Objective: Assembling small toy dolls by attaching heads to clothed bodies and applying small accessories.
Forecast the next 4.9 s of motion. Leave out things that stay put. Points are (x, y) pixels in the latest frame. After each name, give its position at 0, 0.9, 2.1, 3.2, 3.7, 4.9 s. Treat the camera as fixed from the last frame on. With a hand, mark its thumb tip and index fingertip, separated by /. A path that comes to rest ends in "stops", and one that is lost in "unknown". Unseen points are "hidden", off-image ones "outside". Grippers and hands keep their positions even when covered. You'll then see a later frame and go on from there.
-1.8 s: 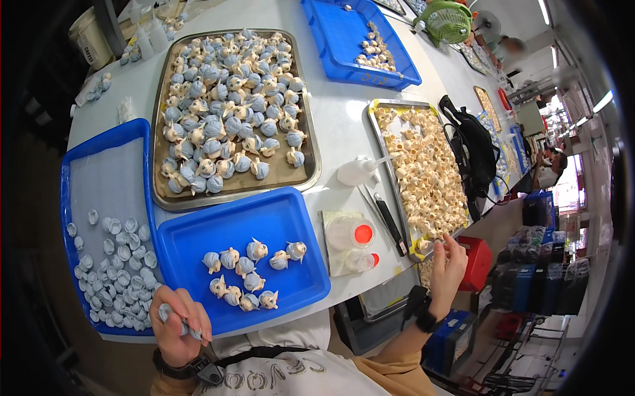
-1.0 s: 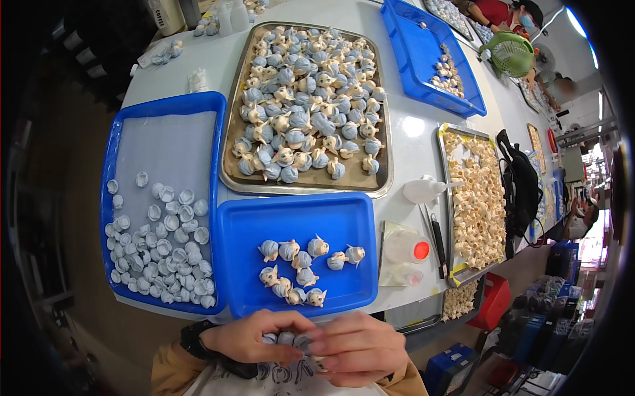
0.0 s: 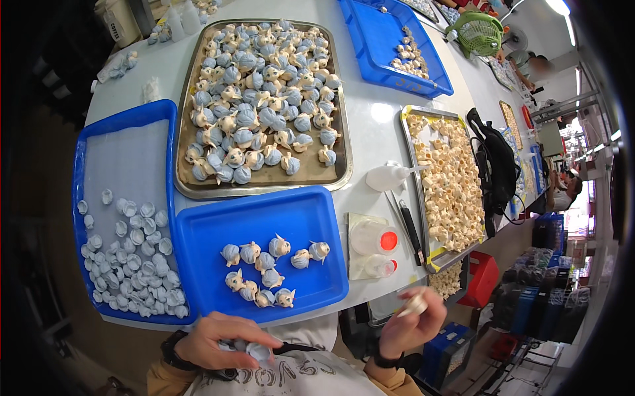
handful of light blue doll hair caps: (243, 348) (225, 326) (237, 328) (236, 324) hidden (142, 304)
cream doll head: (415, 305) (390, 269) (397, 293) (254, 332) (270, 324) (297, 288)
left hand: (258, 367)/(274, 341) (231, 340)/(232, 311) (249, 342)/(249, 315) (253, 334)/(245, 313) (243, 334)/(247, 325) (134, 301)/(133, 287)
right hand: (404, 316)/(420, 295) (393, 276)/(397, 261) (390, 296)/(399, 280) (263, 340)/(267, 311) (267, 344)/(277, 317) (454, 252)/(465, 245)

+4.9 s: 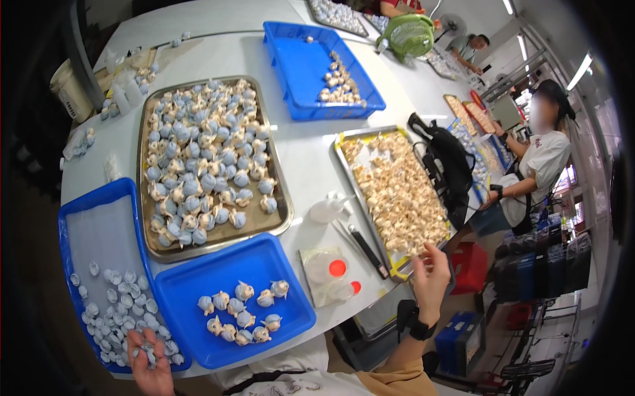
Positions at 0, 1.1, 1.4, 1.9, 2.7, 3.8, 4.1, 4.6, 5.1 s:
handful of light blue doll hair caps: (147, 353) (199, 364) (220, 365) (184, 337) (200, 341) (208, 348) (217, 347) (227, 355) (227, 363)
cream doll head: hidden hidden (237, 359) (369, 296) (357, 295) (357, 295) (373, 299) (262, 366) (249, 368)
left hand: (140, 351)/(137, 340) (246, 380)/(246, 368) (235, 361)/(241, 359) (196, 346)/(178, 320) (202, 341)/(201, 329) (209, 349)/(218, 333) (221, 347)/(228, 329) (232, 350)/(248, 350) (239, 350)/(247, 354)
right hand: (419, 263)/(429, 253) (257, 391)/(251, 373) (248, 374)/(243, 362) (369, 304)/(375, 290) (358, 303)/(362, 289) (353, 302)/(359, 288) (373, 303)/(377, 291) (265, 373)/(264, 361) (253, 377)/(246, 357)

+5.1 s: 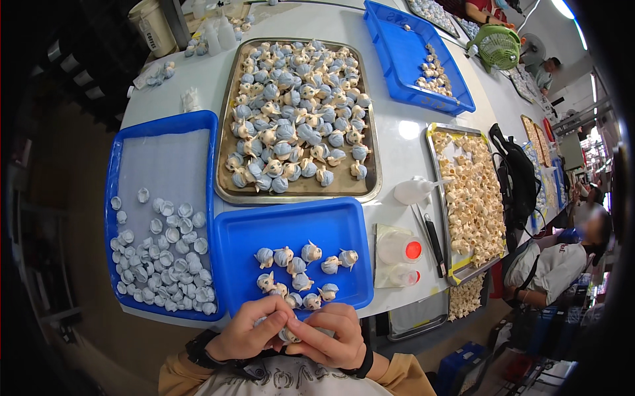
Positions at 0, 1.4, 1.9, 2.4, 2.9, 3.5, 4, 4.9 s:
handful of light blue doll hair caps: (264, 324) (220, 304) (234, 317) (263, 329) (246, 332) (246, 319) (251, 318) (251, 318)
cream doll head: (290, 335) (343, 293) (300, 287) stops
white glue squeeze bottle: (413, 191) (413, 191) (413, 191) (413, 191) (419, 192) (440, 314) (442, 320) (442, 319)
left hand: (285, 312)/(289, 319) (236, 305)/(239, 293) (257, 323)/(259, 318) (288, 335)/(287, 317) (270, 335)/(271, 322) (269, 319)/(270, 310) (274, 323)/(275, 310) (273, 323)/(276, 312)
right hand: (287, 345)/(291, 322) (343, 300)/(348, 279) (330, 313)/(329, 294) (470, 250)/(476, 232) (421, 203)/(426, 184) (434, 319)/(440, 302) (435, 326)/(447, 308) (438, 323)/(447, 309)

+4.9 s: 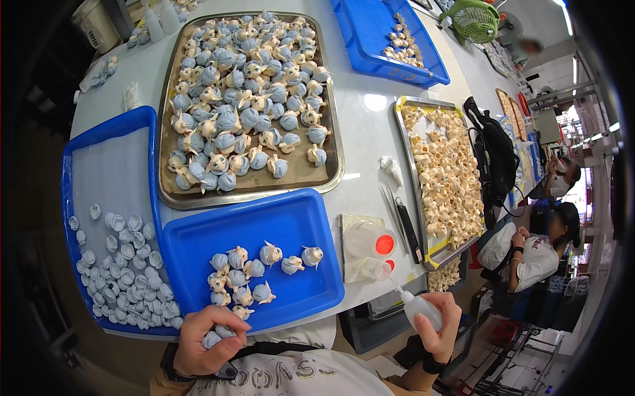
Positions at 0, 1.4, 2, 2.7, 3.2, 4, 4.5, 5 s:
white glue squeeze bottle: (422, 313) (422, 318) (442, 278) (406, 208) (404, 192) stops
small clear open bottle: (375, 269) (375, 269) (375, 269) (375, 269) (375, 269) (370, 251) stops
left hand: (239, 338)/(241, 325) (242, 341)/(243, 328) (242, 341)/(244, 330) (233, 340)/(233, 328) (230, 336)/(232, 326) (244, 349)/(245, 340) (247, 344)/(252, 337) (242, 343)/(240, 327)
right hand: (417, 316)/(426, 300) (416, 319)/(426, 302) (431, 281)/(439, 260) (391, 210)/(398, 195) (378, 290)/(391, 251) (365, 260)/(380, 247) (370, 258)/(385, 242) (433, 238)/(435, 223)

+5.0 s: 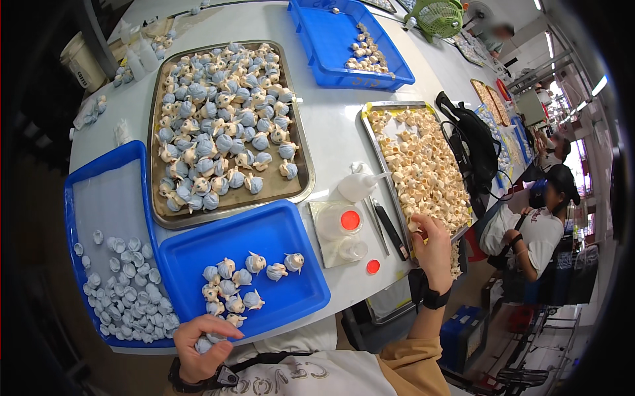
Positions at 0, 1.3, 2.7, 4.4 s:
handful of light blue doll hair caps: (207, 343) (229, 356) (218, 348) (220, 351)
cream doll head: (415, 225) (253, 359) (242, 348) (243, 351)
left hand: (234, 345)/(232, 332) (255, 372)/(254, 352) (248, 361)/(246, 339) (248, 362)/(246, 342)
right hand: (417, 233)/(416, 218) (289, 351)/(278, 339) (367, 278)/(383, 254) (351, 269)/(365, 250)

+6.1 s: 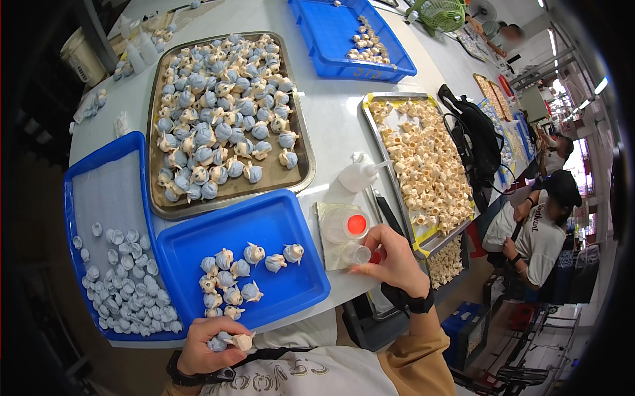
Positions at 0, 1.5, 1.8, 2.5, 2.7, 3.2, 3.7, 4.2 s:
handful of light blue doll hair caps: hidden hidden (220, 340) (227, 339) (233, 333) (237, 333) (221, 333) (196, 310)
cream doll head: hidden hidden (244, 341) (251, 339) (255, 334) (257, 335) (240, 336) (208, 317)
right hand: (353, 269)/(372, 246) (354, 269)/(374, 247) (354, 269)/(375, 248) (379, 261)/(373, 247) (380, 259)/(371, 245) (404, 264)/(401, 248) (400, 279)/(391, 280) (382, 268)/(386, 260)

